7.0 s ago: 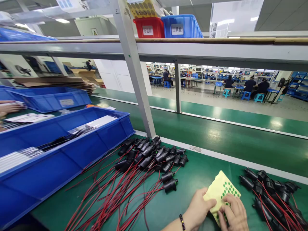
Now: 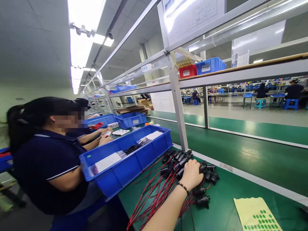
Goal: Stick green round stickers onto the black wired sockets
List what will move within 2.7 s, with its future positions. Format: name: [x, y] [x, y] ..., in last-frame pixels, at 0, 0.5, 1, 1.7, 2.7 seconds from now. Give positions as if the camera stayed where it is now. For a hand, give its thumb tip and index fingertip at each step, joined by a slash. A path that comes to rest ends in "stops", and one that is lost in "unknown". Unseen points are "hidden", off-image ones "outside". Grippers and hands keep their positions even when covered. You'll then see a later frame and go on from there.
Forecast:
left hand: [202, 175]/[201, 171] [215, 177]/[215, 165] [238, 194]/[231, 185] [257, 219]/[255, 214] [258, 218]/[255, 215]

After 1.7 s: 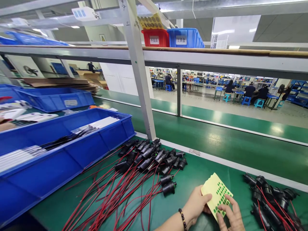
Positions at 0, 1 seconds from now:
right hand: [219, 211]/[217, 211] [221, 213]/[217, 218]

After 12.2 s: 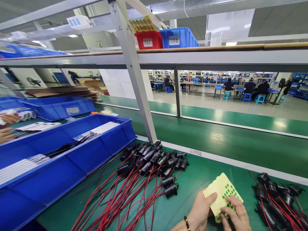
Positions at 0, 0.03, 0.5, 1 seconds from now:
yellow sheet of green round stickers: [223, 195] [223, 196] [221, 198] [214, 187]
left hand: [220, 194]/[220, 190] [220, 194]/[220, 190] [218, 191]/[217, 188] [206, 180]/[199, 169]
right hand: [224, 213]/[222, 210] [224, 213]/[222, 210] [226, 213]/[223, 215] [257, 201]/[263, 184]

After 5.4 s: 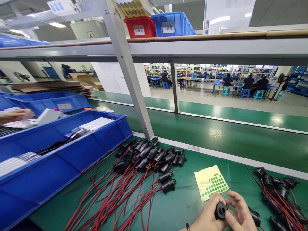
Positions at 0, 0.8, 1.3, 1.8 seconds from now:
black wired socket: [221, 211] [223, 219] stops
left hand: [227, 226]/[224, 211] [222, 230]/[226, 219] outside/[226, 218] outside/[226, 220]

